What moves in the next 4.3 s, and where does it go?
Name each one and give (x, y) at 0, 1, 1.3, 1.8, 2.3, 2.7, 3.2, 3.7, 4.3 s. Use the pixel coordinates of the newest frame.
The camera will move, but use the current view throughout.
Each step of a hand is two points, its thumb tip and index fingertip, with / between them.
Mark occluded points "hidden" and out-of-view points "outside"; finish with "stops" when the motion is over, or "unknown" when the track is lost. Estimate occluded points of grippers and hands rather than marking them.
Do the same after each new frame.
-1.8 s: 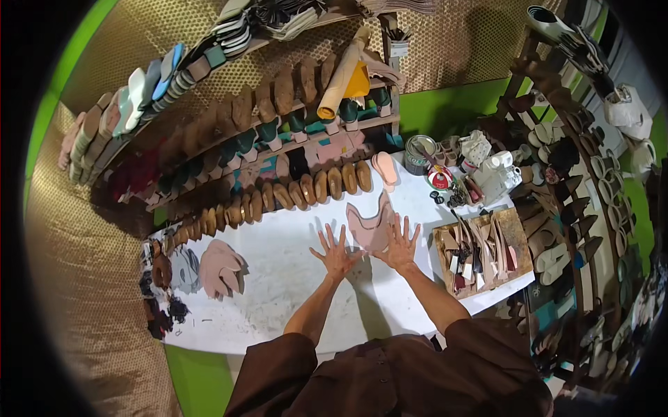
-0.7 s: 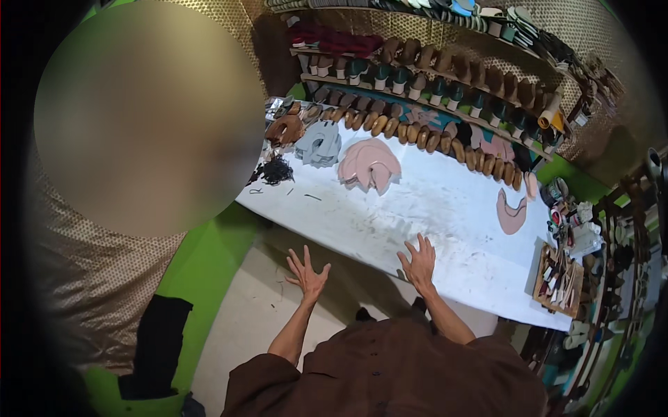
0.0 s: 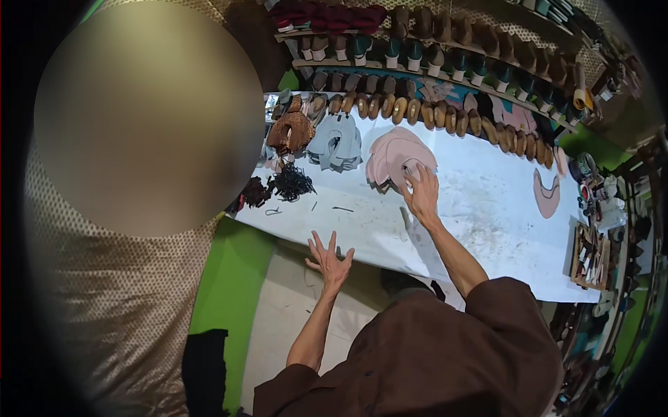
pink U-shaped leather shoe upper: (404, 153) (394, 151) (384, 195) (383, 238) (379, 236) stops
left hand: (353, 252)/(333, 233) (347, 217)/(341, 194) (369, 211)/(380, 191) (367, 252)/(374, 246) (362, 245)/(364, 236) (313, 224)/(311, 219) (298, 193)/(295, 184) (298, 196)/(296, 189) (316, 175)/(321, 168)
right hand: (401, 186)/(406, 177) (410, 169)/(414, 166) (401, 218)/(396, 209) (398, 252)/(400, 243) (388, 243)/(406, 230) (363, 219)/(368, 213) (318, 190)/(324, 189) (313, 177)/(317, 175) (310, 159)/(318, 158)

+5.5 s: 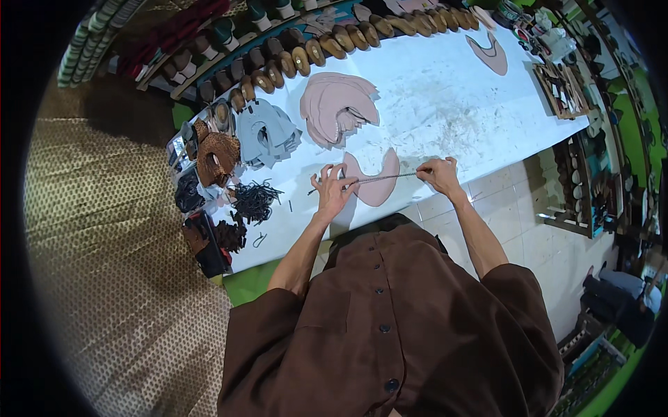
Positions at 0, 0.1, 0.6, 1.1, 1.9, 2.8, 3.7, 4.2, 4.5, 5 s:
thin black trim strip: (385, 177) (385, 178) (379, 180) (382, 177) (370, 166) (370, 166) (370, 165) (374, 164) (372, 169) (373, 171)
left hand: (358, 188)/(356, 182) (357, 189)/(356, 183) (346, 185)/(344, 176) (347, 177)/(346, 169) (350, 173)/(349, 160) (351, 174)/(348, 161) (350, 174)/(351, 157) stops
right hand: (417, 174)/(419, 174) (417, 176)/(420, 175) (387, 182)/(388, 177) (361, 187)/(362, 185) (355, 159)/(357, 158) (355, 160)/(357, 159) (355, 160)/(358, 158) (369, 165)/(372, 162) (368, 167)/(370, 168) (366, 170)/(368, 168)

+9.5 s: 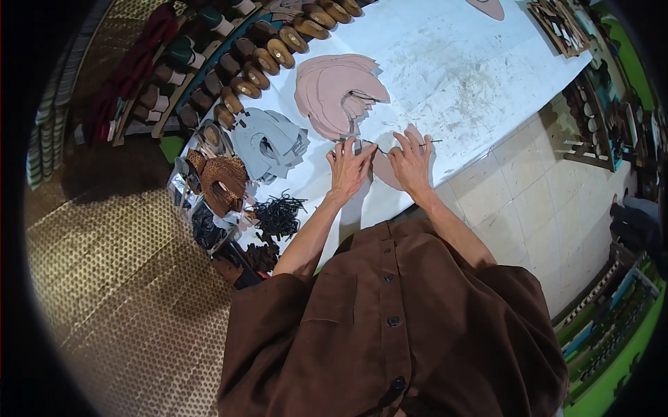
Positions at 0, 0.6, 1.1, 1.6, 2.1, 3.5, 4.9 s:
left hand: (366, 161)/(376, 146) (367, 160)/(375, 146) (372, 155)/(374, 147) (378, 151)/(374, 145) (378, 173)/(382, 153) stops

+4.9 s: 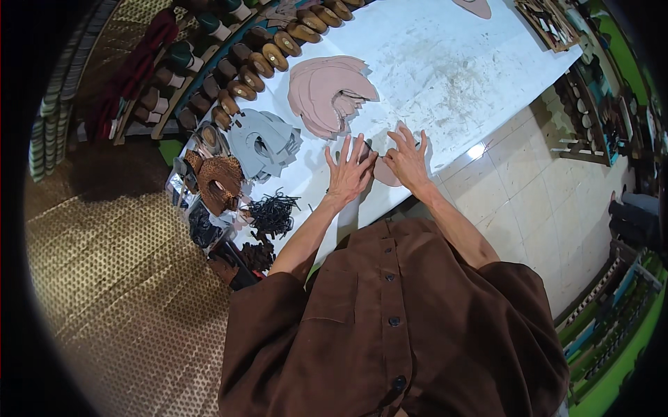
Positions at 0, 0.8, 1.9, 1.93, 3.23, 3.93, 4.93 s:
right hand: (386, 160)/(391, 160) (385, 161)/(390, 159) (386, 158)/(389, 156) (387, 158)/(389, 156) (402, 158)/(406, 158) stops

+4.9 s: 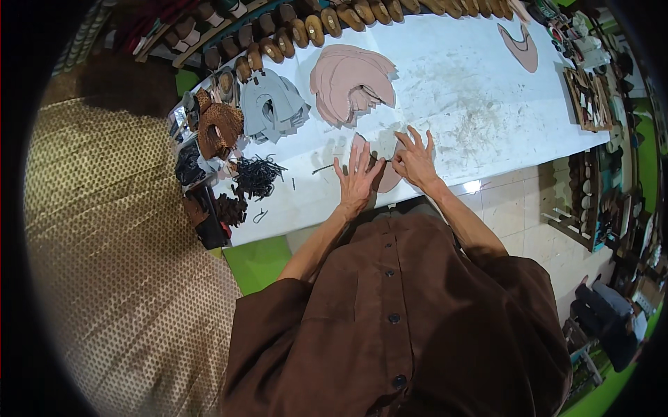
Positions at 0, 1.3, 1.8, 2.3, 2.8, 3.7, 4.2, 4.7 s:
thin black trim strip: (385, 160) (390, 160) (391, 159) (391, 158) (391, 156) (386, 160) (386, 159) (373, 166)
left hand: (363, 176)/(381, 157) (380, 178)/(386, 160) (381, 176)/(387, 159) (385, 175)/(388, 159) (385, 174)/(390, 158) (380, 176)/(369, 155) (373, 175)/(358, 167) (352, 175)/(344, 159)
right hand: (396, 164)/(400, 164) (402, 166)/(408, 164) (403, 158)/(408, 156) (401, 155)/(405, 154) (399, 151)/(403, 150) (403, 145)/(402, 137) (406, 143)/(412, 139) (399, 156)/(398, 148)

